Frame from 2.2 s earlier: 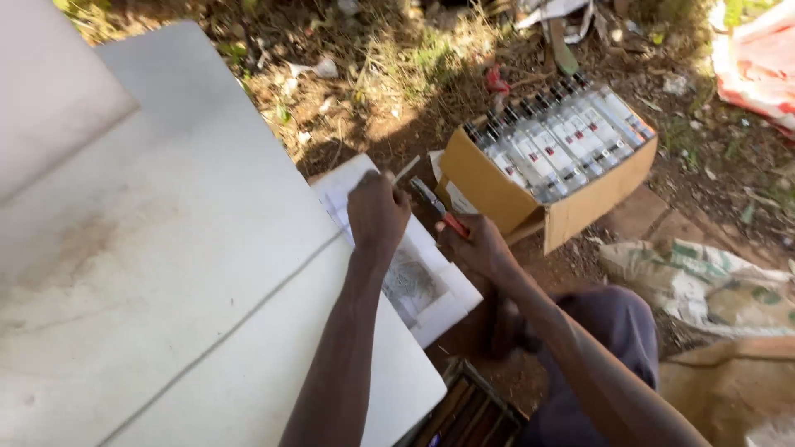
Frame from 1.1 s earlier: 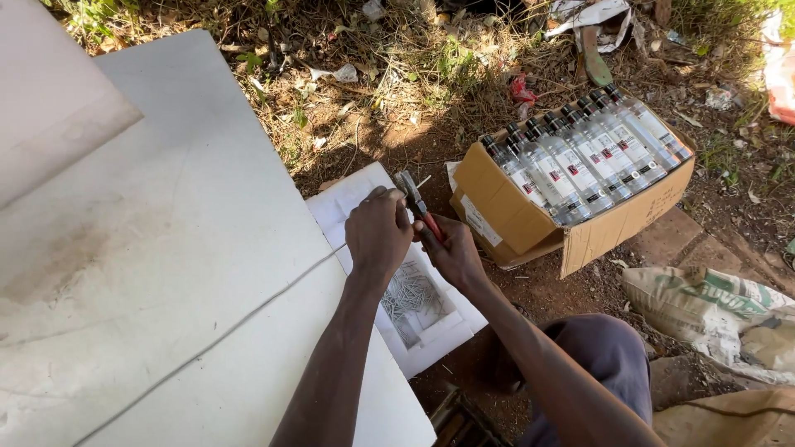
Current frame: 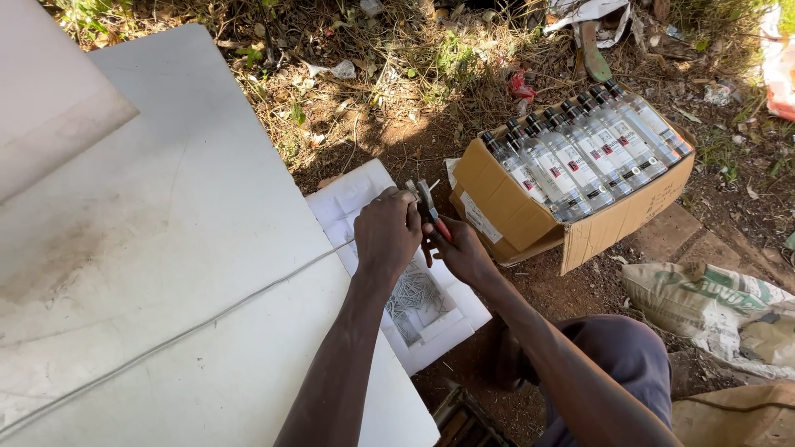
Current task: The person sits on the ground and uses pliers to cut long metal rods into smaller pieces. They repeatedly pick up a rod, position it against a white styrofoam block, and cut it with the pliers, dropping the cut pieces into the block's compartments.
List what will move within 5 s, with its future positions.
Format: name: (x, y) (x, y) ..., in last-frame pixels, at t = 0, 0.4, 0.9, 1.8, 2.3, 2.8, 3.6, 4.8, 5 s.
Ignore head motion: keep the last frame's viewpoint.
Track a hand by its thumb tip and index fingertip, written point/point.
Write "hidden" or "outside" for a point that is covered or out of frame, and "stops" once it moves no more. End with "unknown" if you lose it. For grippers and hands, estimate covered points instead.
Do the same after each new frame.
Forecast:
red-handled pliers: (434, 221) (443, 220) (435, 239) (430, 232) (433, 250) (440, 220) (420, 214) (434, 218) (436, 219)
long thin metal rod: (211, 322) (216, 329) (204, 317) (222, 328) (226, 344) (221, 333) (229, 331) stops
left hand: (410, 205)/(411, 202) (398, 198)/(402, 196) (401, 196)/(404, 196) (387, 193)/(388, 193) (384, 195)/(385, 186) (388, 199)/(391, 191) (396, 202)/(396, 200) (396, 202)/(398, 213) (393, 201)/(396, 203)
right hand: (427, 225)/(423, 237) (435, 228)/(438, 236) (431, 230)/(425, 247) (437, 253)/(436, 255) (427, 253)/(427, 268) (434, 228)/(433, 243) (413, 223)/(413, 232) (424, 224)/(426, 244) (429, 226)/(435, 240)

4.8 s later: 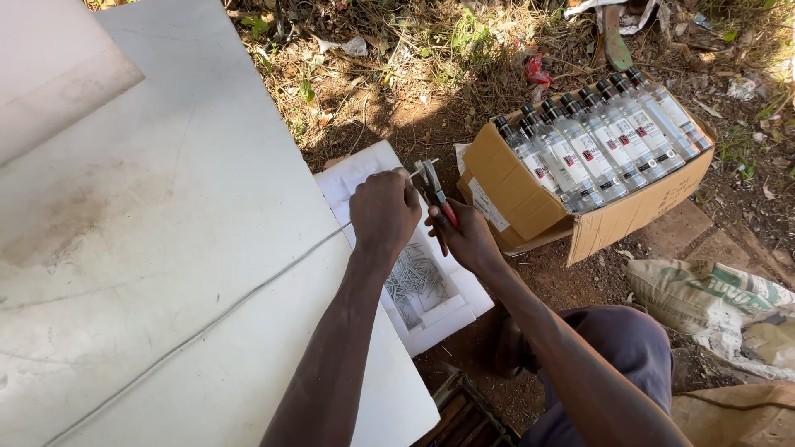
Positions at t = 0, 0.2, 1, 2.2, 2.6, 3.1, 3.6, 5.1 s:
left hand: (402, 186)/(404, 198) (400, 185)/(402, 188) (399, 182)/(401, 193) (391, 176)/(393, 174) (400, 187)/(400, 200) (404, 188)/(404, 197) (411, 187)/(411, 191) (403, 177)/(403, 179)

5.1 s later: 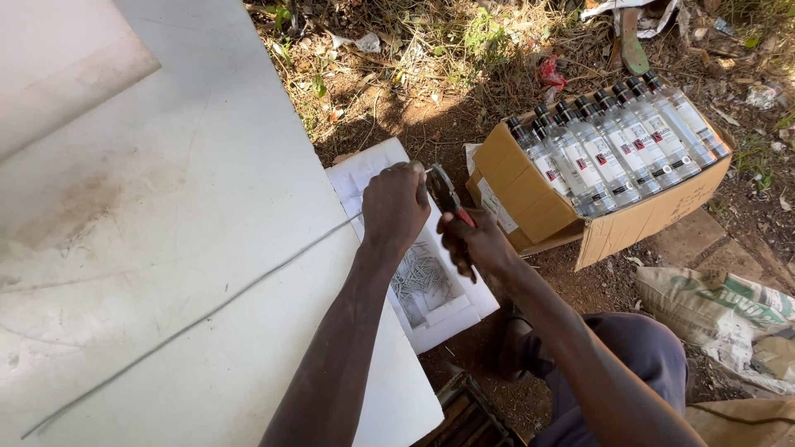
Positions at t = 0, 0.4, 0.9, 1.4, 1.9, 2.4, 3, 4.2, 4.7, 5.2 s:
red-handled pliers: (455, 211) (443, 234) (440, 250) (456, 224) (461, 204) (451, 207) (438, 199) (447, 202) (464, 208) (452, 229)
long thin metal rod: (227, 302) (226, 306) (231, 310) (241, 305) (244, 293) (251, 284) (254, 279) (266, 272) (263, 271) (238, 269)
left hand: (416, 178)/(416, 180) (412, 169)/(411, 168) (407, 178)/(409, 171) (402, 180)/(404, 183) (403, 178)/(404, 174) (406, 179)/(409, 179) (415, 183)/(413, 196) (419, 181)/(420, 175) (420, 181)/(422, 177) (421, 185)/(423, 192)
right hand: (450, 215)/(452, 229) (433, 231)/(429, 245) (430, 245)/(427, 256) (452, 226)/(445, 230) (459, 221)/(472, 220) (447, 218)/(448, 236) (432, 207)/(433, 229) (432, 204)/(429, 218) (452, 210)/(454, 241) (448, 221)/(439, 248)

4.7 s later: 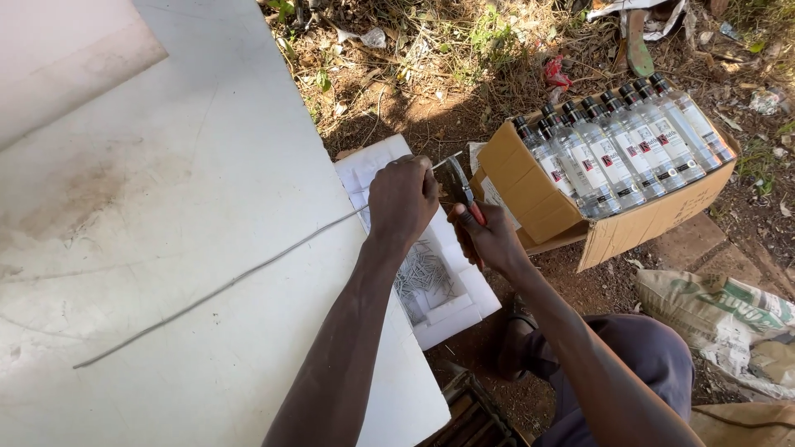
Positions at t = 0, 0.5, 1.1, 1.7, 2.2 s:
red-handled pliers: (468, 204) (457, 224) (460, 213) (465, 216) (447, 249)
long thin metal rod: (267, 263) (242, 261) (250, 260) (246, 275) (249, 272)
right hand: (456, 205)/(458, 236) (452, 216)/(443, 243) (452, 212)/(450, 238) (454, 217)/(455, 243) (438, 249)/(441, 263)

